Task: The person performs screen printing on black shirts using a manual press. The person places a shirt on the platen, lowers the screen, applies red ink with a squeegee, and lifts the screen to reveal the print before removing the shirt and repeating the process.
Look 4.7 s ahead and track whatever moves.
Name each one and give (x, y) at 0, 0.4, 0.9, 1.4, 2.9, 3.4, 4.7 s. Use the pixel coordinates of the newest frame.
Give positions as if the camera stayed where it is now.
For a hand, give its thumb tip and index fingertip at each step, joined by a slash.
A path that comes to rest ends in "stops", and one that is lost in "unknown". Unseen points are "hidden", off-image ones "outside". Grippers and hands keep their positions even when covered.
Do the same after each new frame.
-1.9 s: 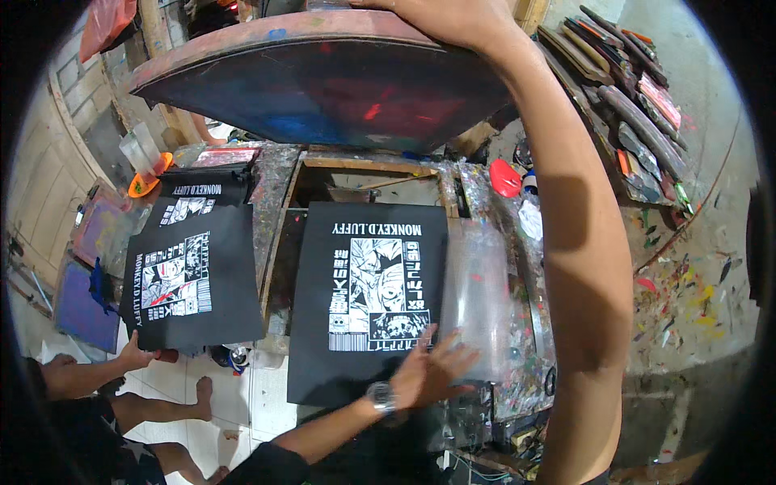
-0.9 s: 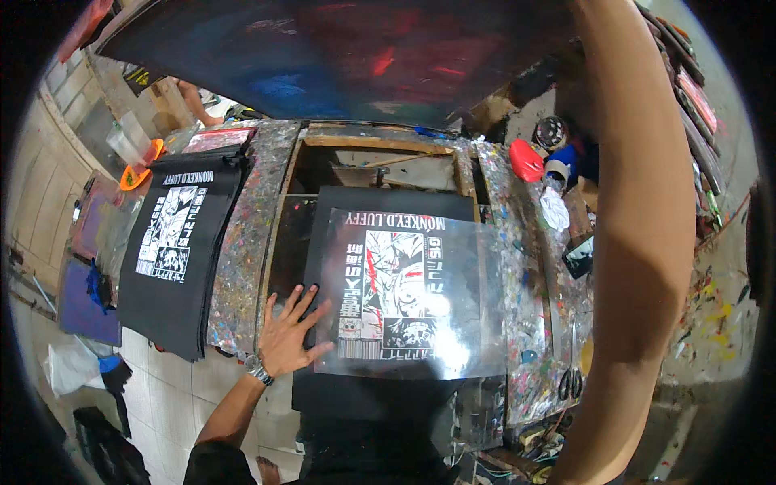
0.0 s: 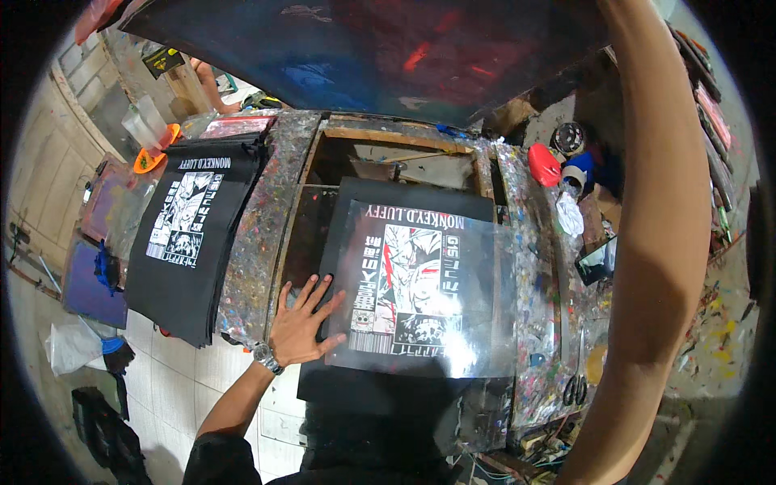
wooden screen printing frame: (370, 42) (374, 44) (377, 39) (303, 191) (350, 242) (403, 66) (390, 32)
tape-wrapped squeegee: hidden hidden hidden (375, 207) (384, 333) outside outside
clear plastic alignment sheet: (424, 291) (424, 291) (435, 299) (581, 339) (581, 339) (498, 295) (445, 300)
left hand: (344, 337)/(341, 293) (344, 338)/(341, 293) (344, 333)/(343, 301) (265, 261)/(259, 212) (311, 360)/(287, 340) (471, 372)/(473, 328) (344, 289)/(340, 280)
right hand: outside outside outside (399, 233)/(454, 197) (370, 349)/(404, 334) outside/(493, 2) outside

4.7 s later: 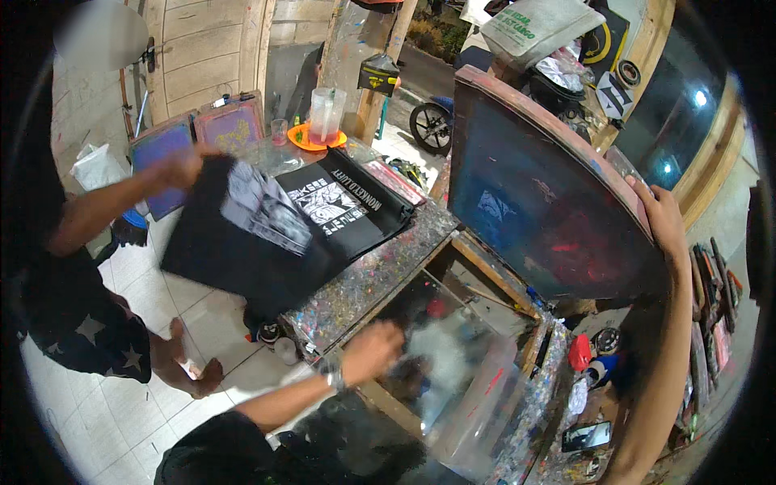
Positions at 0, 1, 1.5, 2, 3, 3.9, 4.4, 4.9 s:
wooden screen printing frame: (546, 204) (558, 210) (552, 217) (553, 217) (554, 216) (555, 224) (556, 228) (470, 332)
tape-wrapped squeegee: (628, 170) (629, 170) hidden hidden hidden hidden hidden (454, 391)
clear plastic alignment sheet: (479, 406) (479, 406) (479, 406) (479, 406) (479, 406) (479, 406) (481, 408) (517, 438)
black printed shirt: (330, 206) (381, 312) (444, 383) (449, 389) (454, 390) (445, 389) (392, 449) (392, 449)
left hand: (392, 354)/(393, 345) (393, 355)/(408, 332) (447, 429)/(467, 408) (388, 395)/(408, 366) (382, 382)/(401, 349) (370, 387)/(394, 356) (442, 424)/(448, 412) (349, 361)/(366, 348)
right hand: (633, 177)/(643, 200) (638, 193)/(627, 179) (620, 172)/(627, 181) (619, 163)/(627, 168) (620, 161)/(626, 168) unknown

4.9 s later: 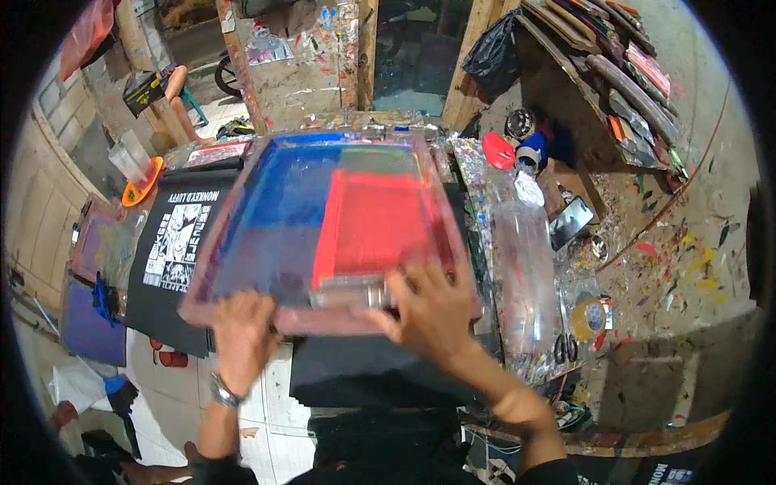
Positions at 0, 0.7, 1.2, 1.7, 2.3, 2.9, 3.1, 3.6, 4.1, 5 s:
wooden screen printing frame: (336, 224) (334, 243) (341, 241) stops
tape-wrapped squeegee: (364, 291) (373, 310) (381, 332) stops
left hand: (275, 333)/(267, 314) (322, 356)/(300, 345) (321, 357)/(301, 345) stops
right hand: (371, 311)/(390, 275) (379, 325)/(384, 305) (391, 395)/(421, 363) (391, 389)/(435, 361) (397, 376)/(448, 349) (395, 376)/(449, 350) (395, 374)/(448, 350) (398, 373)/(450, 349) (371, 408)/(384, 374) (370, 409)/(384, 375)

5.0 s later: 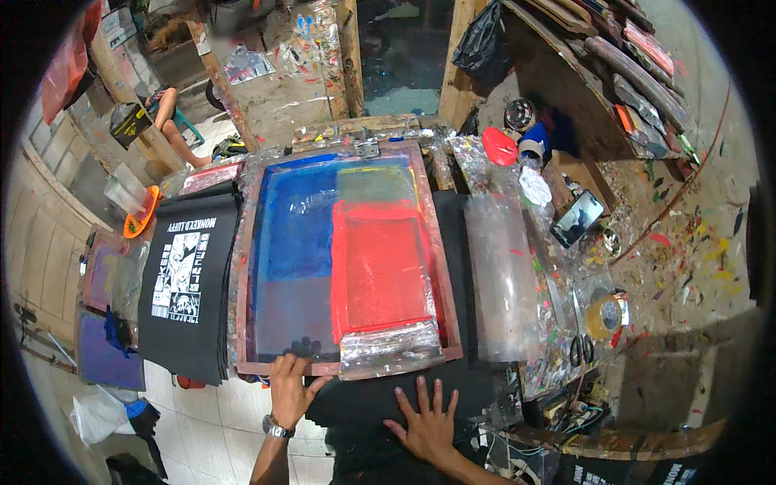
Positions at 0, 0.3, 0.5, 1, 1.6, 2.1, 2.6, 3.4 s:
wooden screen printing frame: (342, 255) (334, 260) (338, 257) (334, 258) (340, 257) (333, 259) (241, 144) (260, 110)
tape-wrapped squeegee: (389, 349) (387, 347) (391, 309) (376, 252) (381, 210) (387, 348) (307, 38) hidden
clear plastic alignment sheet: (501, 276) (501, 276) (501, 276) (501, 276) (501, 276) (501, 276) (480, 279) (487, 286)
black printed shirt: (388, 395) (388, 395) (388, 395) (388, 395) (388, 395) (388, 395) (388, 395) (384, 299)
left hand: (328, 379)/(310, 365) (330, 376)/(309, 366) (335, 371)/(313, 360) (333, 378)/(312, 368) (335, 386)/(315, 373) (323, 376)/(301, 362) (480, 358)/(473, 322) (312, 205)/(309, 193)
right hand: (385, 424)/(397, 390) (374, 396)/(378, 356) (378, 329)/(385, 303) (368, 258)/(369, 250) (364, 227)/(379, 203) (366, 371)/(388, 345) (285, 34)/(398, 37) (269, 0)/outside

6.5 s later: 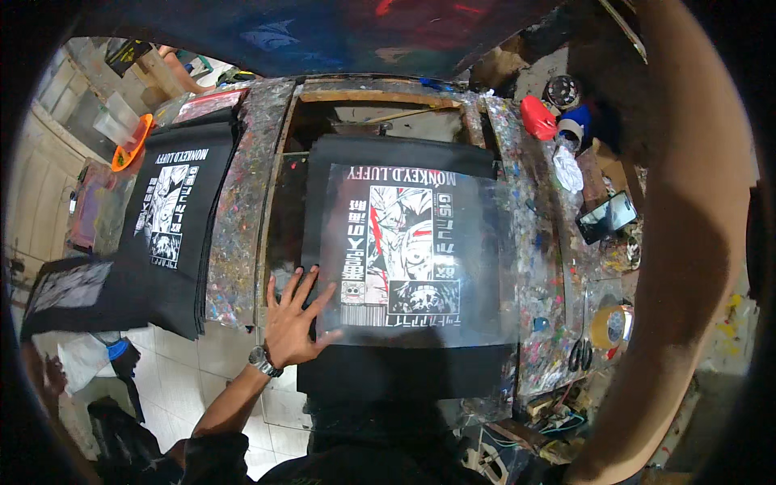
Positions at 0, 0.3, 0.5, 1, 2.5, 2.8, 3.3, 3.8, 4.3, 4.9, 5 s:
wooden screen printing frame: hidden hidden (321, 45) (353, 207) (404, 367) (404, 367) (334, 219) (352, 212) (347, 215) (348, 215) (328, 208)
tape-wrapped squeegee: hidden hidden outside (382, 325) (382, 325) (382, 325) (375, 329) (385, 312) (388, 184) (364, 314) (341, 253)
clear plastic alignment sheet: (418, 257) (453, 256) (527, 259) stops
black printed shirt: (400, 267) (377, 383) stops
left hand: (337, 331)/(330, 287) (416, 322)/(411, 279) (288, 209)/(244, 135) (296, 332)/(290, 310) outside outside (292, 347)/(271, 327) (303, 342)/(281, 322) (301, 355)/(280, 332) (253, 335)/(219, 315) (274, 326)/(238, 301)

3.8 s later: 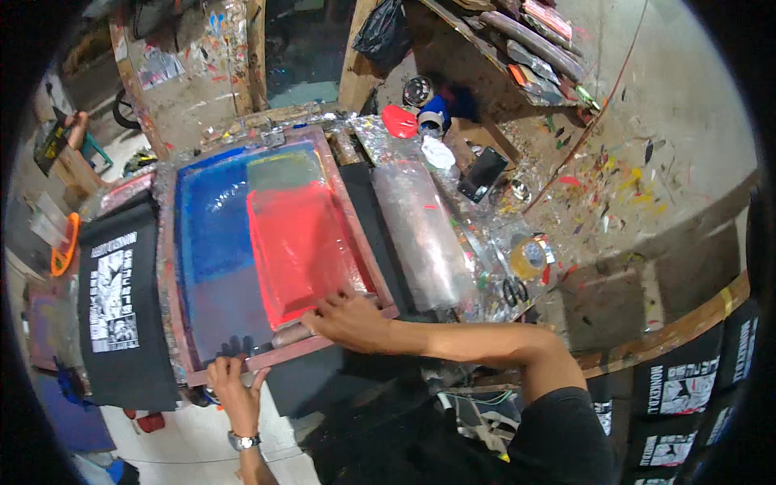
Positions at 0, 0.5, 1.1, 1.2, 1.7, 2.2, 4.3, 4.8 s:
wooden screen printing frame: (267, 249) (263, 253) (260, 240) (243, 232) (181, 89) (194, 108) hidden hidden
tape-wrapped squeegee: (321, 321) (288, 218) (295, 310) (259, 256) outside (189, 24) hidden hidden
black printed shirt: (333, 373) (333, 373) (333, 373) (333, 373) (304, 287) (271, 272) hidden hidden
black printed shirt: (121, 309) (121, 309) (121, 309) (121, 309) (121, 309) (121, 309) hidden (320, 288)
left hand: (265, 373)/(241, 361) (269, 387)/(244, 372) (219, 364)/(187, 354) (231, 341)/(198, 327) (226, 216)/(228, 202) (167, 220)/(164, 217) unknown
right hand: (316, 324)/(313, 310) (285, 226)/(290, 210) (277, 331)/(306, 293) (245, 287)/(287, 233) (185, 19)/(235, 0) (196, 43)/(245, 21) unknown

